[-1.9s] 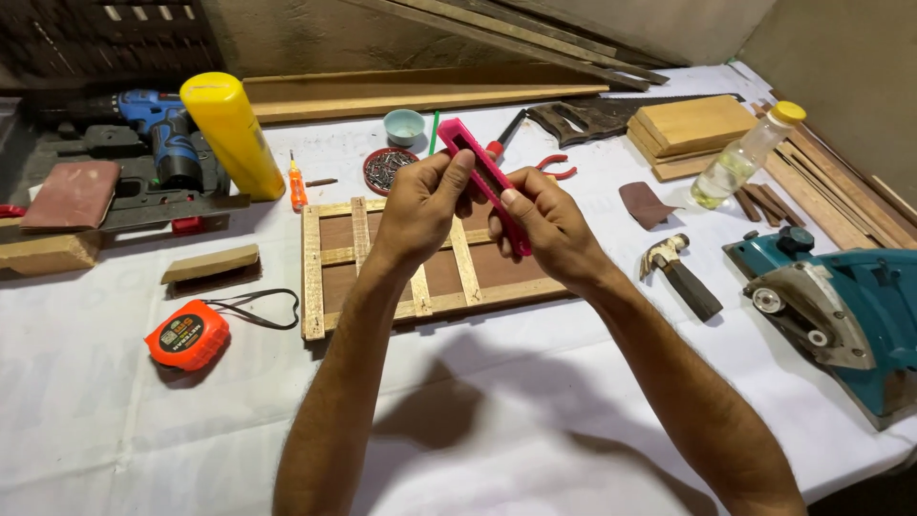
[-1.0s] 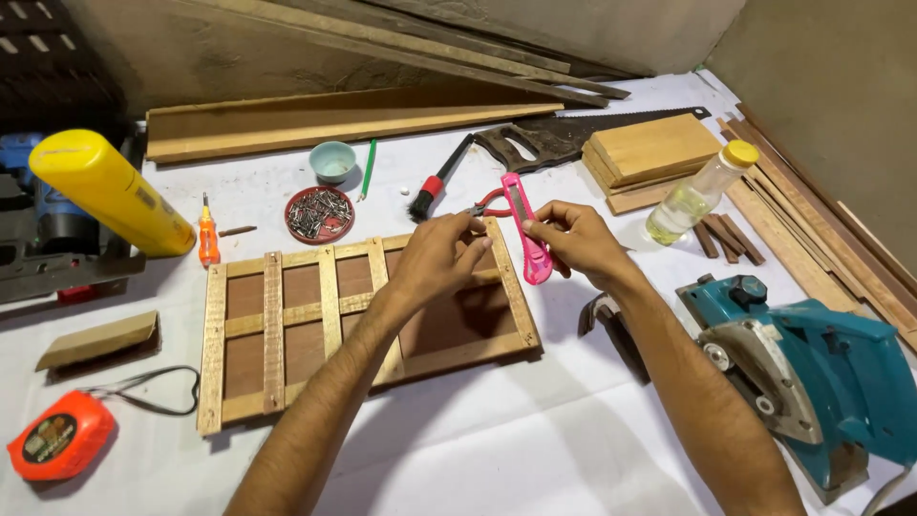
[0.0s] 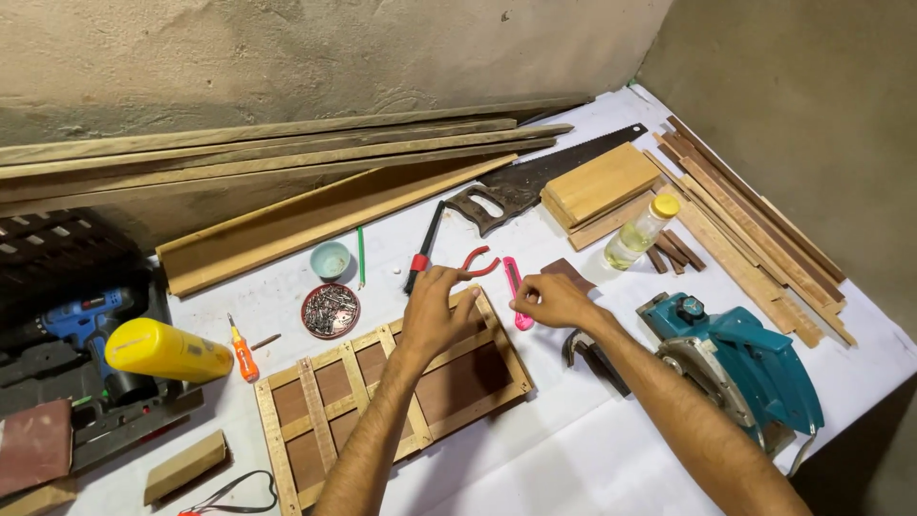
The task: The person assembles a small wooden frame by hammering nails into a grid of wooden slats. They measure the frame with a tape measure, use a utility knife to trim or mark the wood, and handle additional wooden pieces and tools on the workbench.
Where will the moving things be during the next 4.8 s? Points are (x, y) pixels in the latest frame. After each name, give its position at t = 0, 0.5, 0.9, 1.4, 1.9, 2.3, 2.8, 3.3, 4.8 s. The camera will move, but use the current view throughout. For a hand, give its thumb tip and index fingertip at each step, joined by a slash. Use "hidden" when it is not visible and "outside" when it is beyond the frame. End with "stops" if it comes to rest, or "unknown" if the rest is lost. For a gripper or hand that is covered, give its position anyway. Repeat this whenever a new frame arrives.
hand saw with dark handle: (537, 176) (537, 176) (537, 176) (537, 176) (537, 176) (537, 177) (540, 183) (534, 175) (795, 183)
left hand: (476, 291)/(467, 277) (497, 297)/(484, 288) (610, 268)/(595, 258) (562, 278)/(548, 274) (494, 232)/(487, 220) (498, 217)/(490, 209) (505, 225)/(489, 221) (514, 219)/(492, 209) (867, 233)/(853, 231)
right hand: (512, 304)/(522, 302) (559, 317)/(580, 316) (670, 294)/(687, 300) (608, 290)/(595, 271) (548, 262)/(543, 247) (531, 229)/(523, 236) (523, 247)/(520, 242) (526, 256)/(522, 244) (850, 220)/(825, 216)

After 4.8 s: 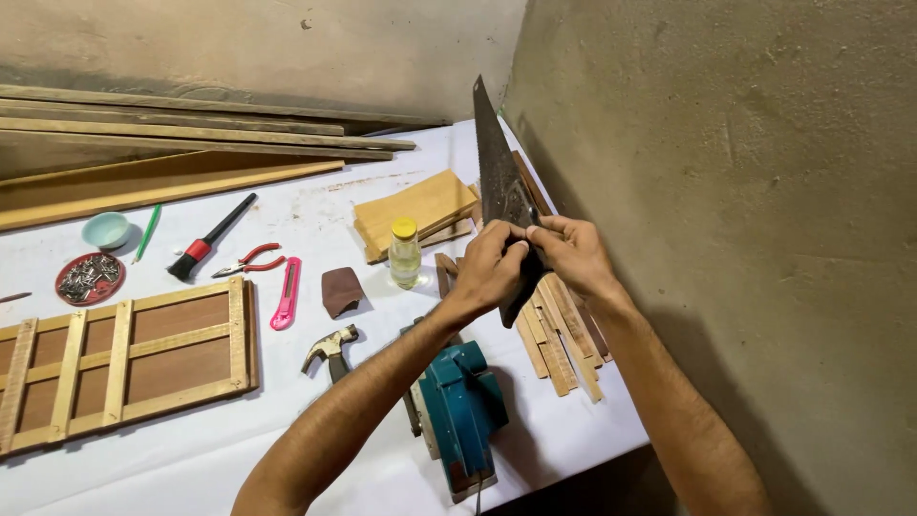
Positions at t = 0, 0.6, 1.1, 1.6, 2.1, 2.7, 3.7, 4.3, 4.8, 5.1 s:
hand saw with dark handle: (503, 193) (491, 206) (488, 209) (498, 192) (421, 168) (389, 165) (361, 179) stops
stack of short wooden boards: (415, 212) (415, 212) (425, 201) (420, 210) (420, 210) (420, 210) (422, 193) (423, 203) stops
left hand: (521, 243)/(523, 241) (396, 185)/(387, 172) (391, 237)/(404, 207) (406, 201)/(391, 158) (346, 199)/(339, 132) (332, 201)/(325, 156) (379, 210)/(362, 172) (392, 247)/(393, 196) (380, 215)/(373, 178) (486, 215)/(482, 199)
right hand: (533, 232)/(523, 228) (534, 260)/(533, 220) (528, 260)/(524, 230) (565, 251)/(558, 220) (538, 136)/(513, 132) (472, 120)/(479, 102) (461, 162)/(467, 151) (458, 203)/(477, 182) (509, 211)/(523, 190) (565, 259)/(577, 243)

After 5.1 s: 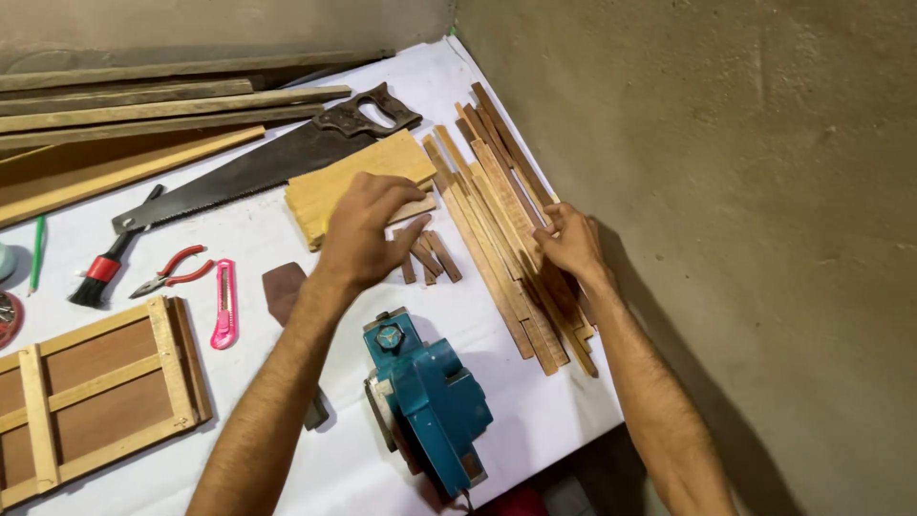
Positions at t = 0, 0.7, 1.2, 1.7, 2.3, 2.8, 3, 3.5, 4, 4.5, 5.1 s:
thin wooden slat: hidden (521, 213) (532, 221) (540, 222) (539, 172) (332, 253) (186, 270) outside outside outside outside
left hand: (424, 217)/(416, 197) (505, 291)/(507, 247) (492, 297)/(499, 250) (490, 298)/(500, 249) (529, 227)/(517, 206) (379, 282)/(393, 271) (265, 289)/(285, 283) outside outside outside outside
right hand: (533, 234)/(547, 209) (540, 282)/(555, 248) (542, 270)/(554, 252) (556, 257)/(568, 244) (557, 239)/(551, 225) (427, 325)/(417, 272) (327, 340)/(311, 285) (20, 390)/(26, 343) outside outside/(7, 398) outside

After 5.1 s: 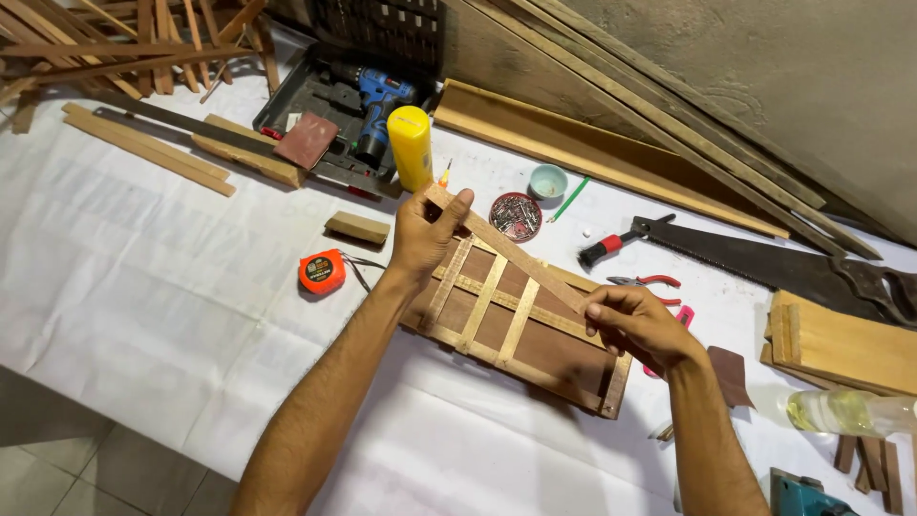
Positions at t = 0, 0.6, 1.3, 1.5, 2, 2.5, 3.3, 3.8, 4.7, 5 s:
thin wooden slat: (512, 252) (501, 221) (306, 200) (278, 221) (279, 269) stops
orange tape measure: (321, 271) (321, 271) (321, 271) (321, 271) (321, 271) (321, 271) (321, 271) (339, 303) (138, 232) (115, 219)
left hand: (469, 196)/(463, 203) (390, 169)/(393, 167) (121, 162)/(114, 148) (133, 186)/(114, 167) (174, 235)/(156, 220) (161, 226)/(147, 207) (167, 228)/(153, 206) (306, 298)/(321, 277) (166, 237)/(193, 233) (127, 228)/(161, 222)
right hand: (590, 307)/(584, 316) (547, 298)/(549, 273) (247, 234)/(246, 214) (220, 245)/(222, 232) (253, 272)/(255, 263) (265, 261)/(265, 256) (274, 280)/(278, 254) (353, 332)/(355, 289) (134, 260)/(178, 230) (131, 248)/(170, 220)

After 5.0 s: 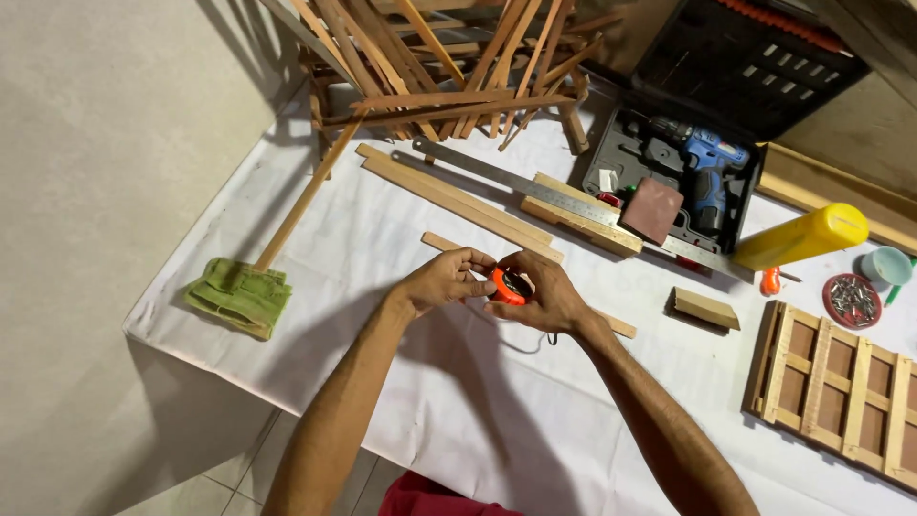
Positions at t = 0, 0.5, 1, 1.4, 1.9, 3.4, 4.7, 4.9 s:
thin wooden slat: (527, 284) (527, 284) (527, 284) (527, 284) (527, 284) (527, 284) (513, 285) (491, 271)
orange tape measure: (510, 285) (549, 293) (554, 302) (564, 309) (653, 341) (679, 348) (633, 273) (633, 273)
left hand: (493, 288)/(494, 271) (441, 242)/(433, 240) (423, 248)/(412, 245) (420, 237)/(408, 236) (504, 284)/(493, 283) (529, 275)/(519, 274) (503, 288)/(498, 270) (479, 271)/(478, 263)
right hand: (491, 310)/(504, 268) (534, 306)/(532, 293) (541, 311)/(539, 304) (555, 301)/(541, 295) (635, 347)/(628, 326) (663, 349)/(674, 323) (574, 315)/(570, 306) (552, 299)/(556, 295)

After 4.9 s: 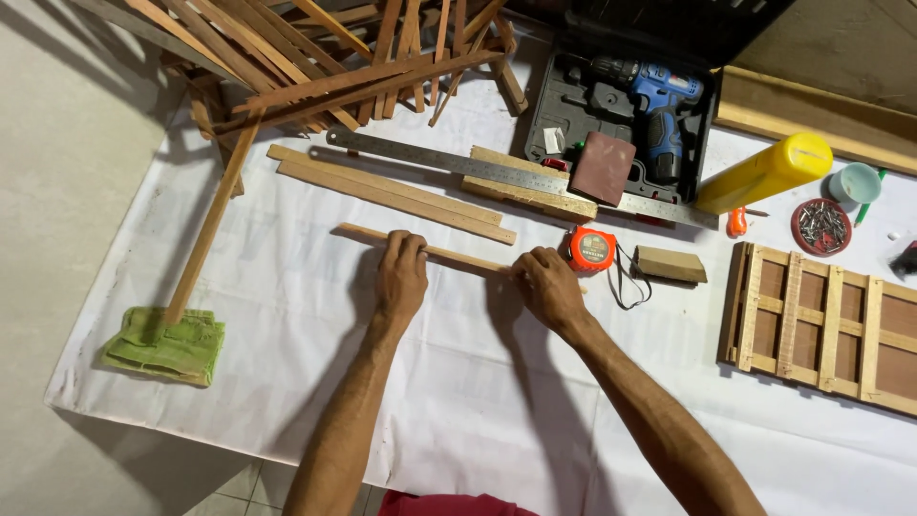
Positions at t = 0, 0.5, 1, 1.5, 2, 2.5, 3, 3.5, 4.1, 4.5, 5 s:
thin wooden slat: (440, 254) (422, 247) (434, 247) (434, 245) (437, 245) (432, 249) (457, 255) (585, 256) (716, 270) (729, 276) (782, 289)
thin wooden slat: (397, 202) (385, 196) (426, 234) (425, 239) (430, 244) (434, 265) (467, 299) (717, 319) outside outside outside
left hand: (429, 254)/(426, 246) (415, 254)/(403, 235) (412, 255)/(395, 224) (414, 250)/(409, 220) (411, 247)/(410, 227) (412, 258)/(407, 242) (464, 286)/(452, 262) (699, 340)/(693, 300) (910, 383)/outside (916, 384)/outside outside
right hand: (512, 277)/(517, 271) (489, 252)/(483, 238) (539, 276)/(532, 267) (524, 280)/(522, 268) (528, 279)/(523, 262) (525, 287)/(526, 281) (570, 335)/(573, 336) (762, 356)/(763, 370) outside outside outside

